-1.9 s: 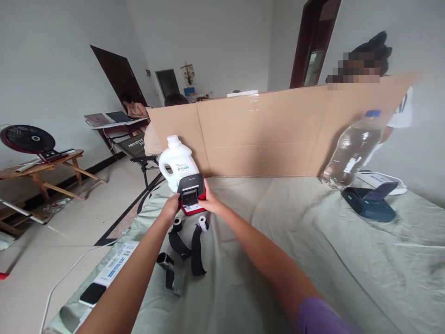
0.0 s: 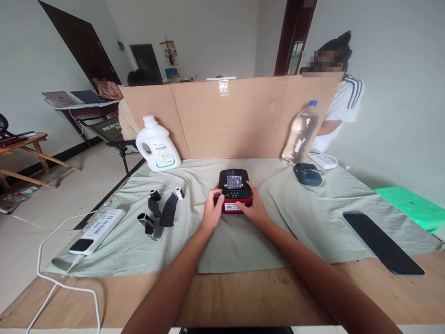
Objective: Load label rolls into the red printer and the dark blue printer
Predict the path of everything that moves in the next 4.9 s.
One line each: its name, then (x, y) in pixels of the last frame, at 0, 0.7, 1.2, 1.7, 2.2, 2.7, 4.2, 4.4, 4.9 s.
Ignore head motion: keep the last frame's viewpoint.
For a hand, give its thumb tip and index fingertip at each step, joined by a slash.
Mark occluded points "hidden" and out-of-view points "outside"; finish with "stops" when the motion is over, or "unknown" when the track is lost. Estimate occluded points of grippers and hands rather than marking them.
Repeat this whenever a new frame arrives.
black label roll: hidden hidden hidden (233, 195) (232, 191) (207, 194) (206, 190) (199, 191) (180, 174)
left hand: (221, 194)/(222, 192) (225, 198)/(225, 189) (227, 200)/(223, 185) (225, 200)/(223, 186) (217, 197)/(217, 185) (205, 190)/(208, 183) (202, 187)/(204, 194) (198, 185)/(204, 191) (185, 187)/(197, 190)
right hand: (236, 202)/(246, 181) (238, 202)/(247, 179) (240, 200)/(249, 177) (242, 181)/(237, 180) (234, 186)/(233, 185) (209, 188)/(205, 180) (208, 192)/(202, 186) (202, 194)/(198, 181) (190, 175)/(183, 170)

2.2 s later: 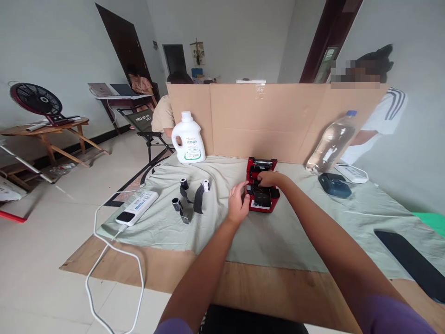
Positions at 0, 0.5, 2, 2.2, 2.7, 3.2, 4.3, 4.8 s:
black label roll: (178, 207) (178, 207) (178, 207) (178, 207) (178, 207) (178, 207) (246, 183) (256, 185)
black label roll: (260, 191) (244, 190) (241, 186) (232, 186) (214, 168) (206, 173) (209, 169) (209, 169)
left hand: (247, 194)/(247, 183) (240, 186)/(242, 180) (235, 183)/(234, 190) (228, 181)/(234, 187) (215, 181)/(226, 186) (213, 181)/(228, 181) unknown
right hand: (260, 187)/(259, 186) (242, 185)/(237, 177) (240, 188)/(234, 182) (234, 190)/(229, 177) (221, 170)/(215, 165) (210, 173)/(209, 168) (251, 179)/(248, 177) (264, 181)/(260, 181)

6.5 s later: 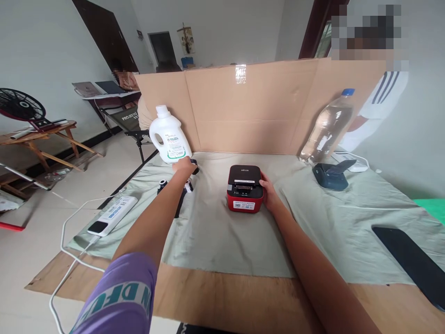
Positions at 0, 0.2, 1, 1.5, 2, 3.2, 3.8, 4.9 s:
red label printer with black lid: (245, 188) (244, 189) (244, 188) (245, 188) (245, 188) (244, 189) (245, 190) (184, 158)
black label roll: (193, 166) (193, 167) (173, 187) stops
left hand: (196, 170)/(192, 164) (193, 170)/(190, 165) (219, 173)/(217, 171) (231, 184)/(234, 172) (231, 181)/(235, 173) (231, 185)/(236, 174) (231, 185)/(237, 175) (173, 154)/(175, 155)
right hand: (258, 180)/(255, 170) (258, 180)/(255, 170) (258, 181)/(255, 170) (258, 182)/(255, 169) (260, 179)/(255, 170) (258, 183)/(255, 170) (259, 183)/(255, 172) (185, 167)/(188, 152)

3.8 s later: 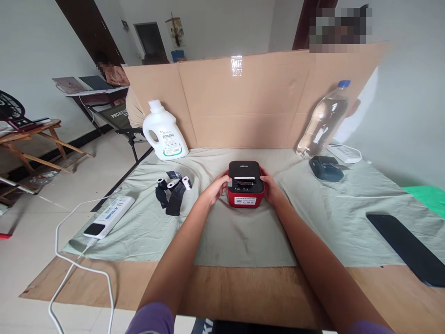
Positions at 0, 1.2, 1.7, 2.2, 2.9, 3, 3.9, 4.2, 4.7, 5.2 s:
red label printer with black lid: (245, 185) (181, 154) (177, 161) stops
dark blue label printer: (325, 169) (325, 169) (325, 169) (325, 169) (326, 168) (323, 167) (297, 165) (249, 175) (250, 182) (250, 183)
left hand: (231, 180)/(236, 170) (170, 150)/(171, 152) unknown
right hand: (259, 176)/(254, 166) (182, 164)/(185, 148) (179, 167)/(185, 150) (209, 165)/(208, 161) (317, 175)/(337, 170) unknown

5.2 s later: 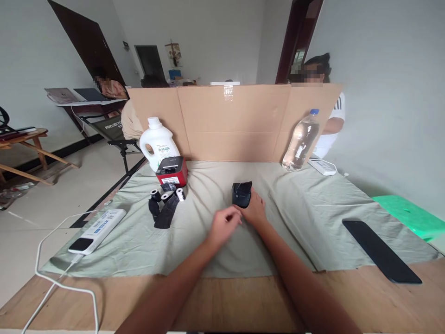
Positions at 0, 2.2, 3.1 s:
left hand: (238, 214)/(241, 218) (234, 191)/(233, 186) (233, 192)/(231, 188)

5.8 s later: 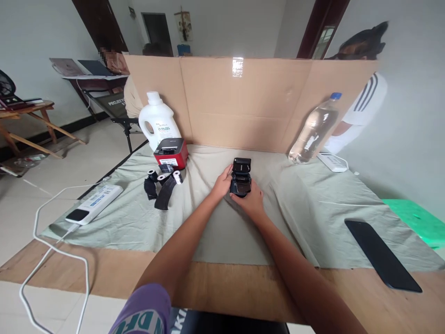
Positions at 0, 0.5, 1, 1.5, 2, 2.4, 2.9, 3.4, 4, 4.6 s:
black label roll: (163, 177) (163, 177) (163, 177) (163, 177) (163, 177) (161, 177) (175, 163) (242, 173) stops
black label roll: (241, 178) (243, 177) (232, 165) (186, 190) stops
left hand: (232, 177)/(235, 164) (240, 179)/(245, 177) (234, 167)/(233, 163) (188, 186)/(186, 179) (189, 188)/(186, 178) (162, 182)/(163, 174) (174, 156)/(173, 152) (247, 169)/(244, 166) (238, 173)/(239, 165) (239, 174)/(239, 169)
right hand: (233, 193)/(246, 180) (232, 194)/(246, 181) (232, 193)/(247, 180) (232, 193)/(246, 180) (232, 193)/(247, 180) (232, 193)/(247, 180) (232, 193)/(246, 180) (233, 193)/(245, 180) (238, 193)/(243, 184) (240, 193)/(242, 201)

